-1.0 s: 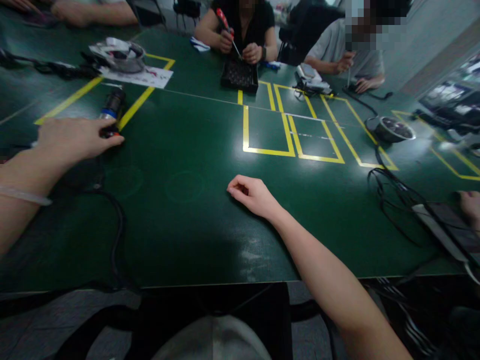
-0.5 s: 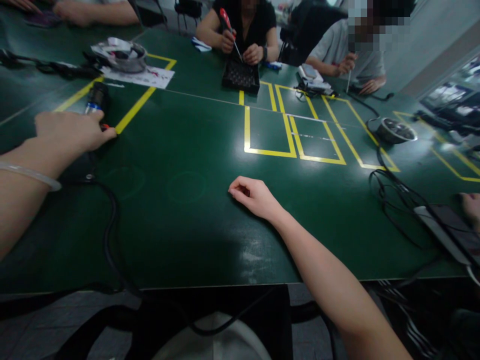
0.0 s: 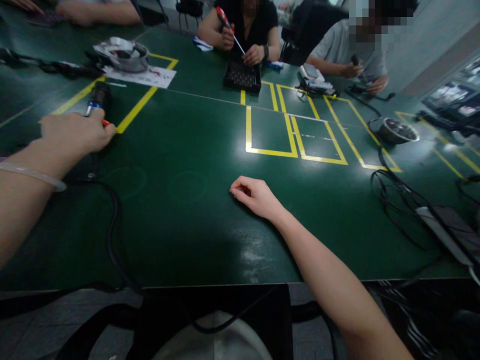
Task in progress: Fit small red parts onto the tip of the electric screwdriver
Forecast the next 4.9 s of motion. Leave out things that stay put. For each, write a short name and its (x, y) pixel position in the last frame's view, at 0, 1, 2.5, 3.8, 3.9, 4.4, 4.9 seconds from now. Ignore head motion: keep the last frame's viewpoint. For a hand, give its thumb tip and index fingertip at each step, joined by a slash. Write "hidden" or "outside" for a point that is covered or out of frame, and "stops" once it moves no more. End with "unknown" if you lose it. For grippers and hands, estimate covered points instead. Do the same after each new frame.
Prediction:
black and blue electric screwdriver: (94, 109) (199, 166) (223, 170) stops
left hand: (116, 125)/(98, 121) (213, 190)/(205, 174) (226, 192)/(228, 191) (227, 195)/(223, 197) (227, 196)/(223, 197) (225, 197)/(223, 196) (223, 199)/(220, 199)
right hand: (232, 191)/(233, 195) (230, 192)/(231, 193) (233, 194)/(236, 186) (232, 199)/(232, 191) (231, 198)/(233, 192) (231, 196)/(231, 192) (227, 199)/(229, 195)

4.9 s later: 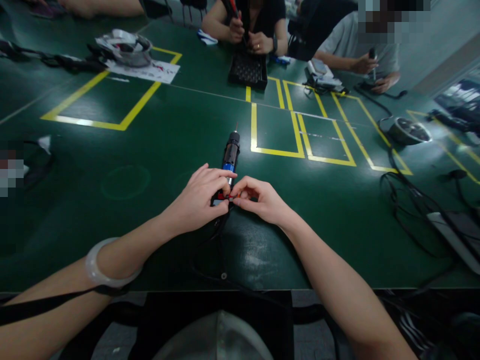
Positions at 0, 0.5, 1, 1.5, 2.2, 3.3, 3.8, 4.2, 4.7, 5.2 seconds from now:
black and blue electric screwdriver: (228, 170) (229, 171) (229, 170) (229, 171) (228, 170) (155, 141) (111, 123) (76, 109) (107, 123) (207, 164)
left hand: (228, 201)/(225, 201) (222, 185)/(234, 175) (222, 188)/(232, 173) (224, 188)/(234, 173) (237, 204)/(234, 184) (163, 164)/(161, 154) unknown
right hand: (232, 202)/(234, 198) (240, 192)/(244, 191) (237, 197)/(241, 196) (234, 197)/(240, 196) (233, 192)/(238, 198) (241, 187)/(238, 191) stops

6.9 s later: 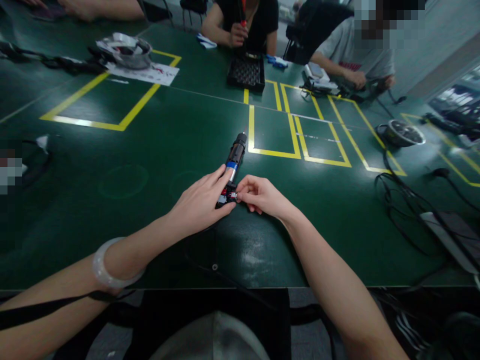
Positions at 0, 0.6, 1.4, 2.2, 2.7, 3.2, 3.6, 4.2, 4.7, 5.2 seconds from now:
black and blue electric screwdriver: (231, 168) (231, 169) (228, 169) hidden hidden (89, 111) (137, 136) (225, 169) (229, 168) (230, 168)
left hand: (232, 202)/(230, 168) (234, 201)/(231, 169) (231, 199)/(231, 184) unknown
right hand: (236, 197)/(238, 193) (231, 196)/(238, 192) (238, 184)/(240, 188) (238, 185)/(239, 188) (238, 185)/(239, 189) (237, 186)/(237, 190) (237, 186)/(237, 189) (237, 185)/(240, 191) (228, 194)/(236, 191) (239, 190)/(241, 184)

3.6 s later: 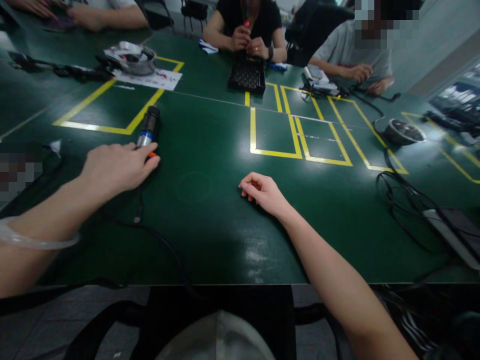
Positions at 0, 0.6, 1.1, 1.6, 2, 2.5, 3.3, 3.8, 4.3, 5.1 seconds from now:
black and blue electric screwdriver: (145, 139) (229, 169) (233, 168) (233, 168) (231, 167) (231, 167) (231, 168) (230, 168) (229, 169) (153, 142)
left hand: (160, 158)/(153, 146) (239, 194)/(234, 182) (239, 193)/(240, 176) (240, 201)/(237, 169) (239, 201)/(234, 169) (239, 200)/(234, 170) (239, 199)/(235, 170) (238, 195)/(235, 177) (236, 195)/(235, 183) (166, 164)/(164, 153)
right hand: (241, 186)/(241, 189) (241, 185)/(243, 190) (232, 193)/(239, 190) (243, 189)/(244, 183) (238, 193)/(241, 192) (236, 193)/(240, 194) (232, 193)/(238, 191) (239, 191)/(237, 190) stops

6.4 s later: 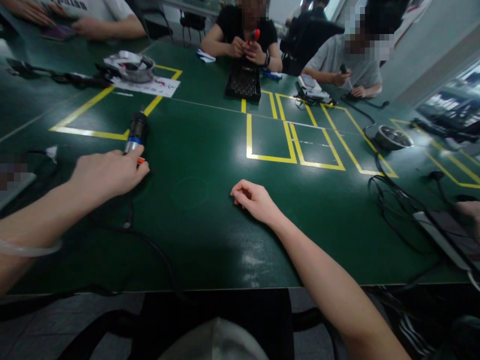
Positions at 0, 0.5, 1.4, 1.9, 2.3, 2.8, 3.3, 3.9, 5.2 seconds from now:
black and blue electric screwdriver: (133, 145) (217, 175) (224, 175) (222, 175) (222, 174) (222, 175) (222, 175) (181, 160) (90, 123)
left hand: (149, 161)/(138, 152) (229, 197)/(223, 182) (231, 203)/(231, 188) (232, 208)/(226, 176) (231, 208)/(226, 175) (231, 207)/(226, 175) (231, 200)/(230, 182) (190, 182)/(189, 166) (122, 139)/(103, 127)
right hand: (233, 194)/(232, 197) (232, 194)/(236, 198) (225, 202)/(232, 197) (233, 198)/(236, 195) (232, 199)/(234, 197) (228, 197)/(233, 197) (230, 191)/(233, 199) (232, 193)/(232, 199) (231, 188)/(230, 195)

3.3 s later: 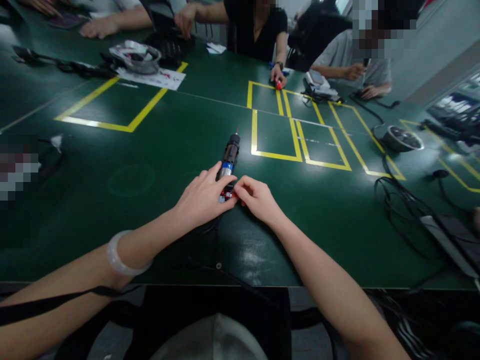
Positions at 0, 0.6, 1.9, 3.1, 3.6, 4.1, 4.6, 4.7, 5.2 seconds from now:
black and blue electric screwdriver: (227, 170) (186, 154) (94, 113) (234, 172) stops
left hand: (234, 196)/(234, 178) (194, 176)/(193, 160) (126, 131)/(107, 118) (239, 200)/(237, 177) (238, 205)/(237, 172) (239, 205)/(236, 169) (237, 205)/(235, 167) stops
right hand: (235, 187)/(237, 195) (236, 189)/(236, 195) (236, 184)/(234, 191) (237, 198)/(240, 192) (235, 197)/(241, 195) stops

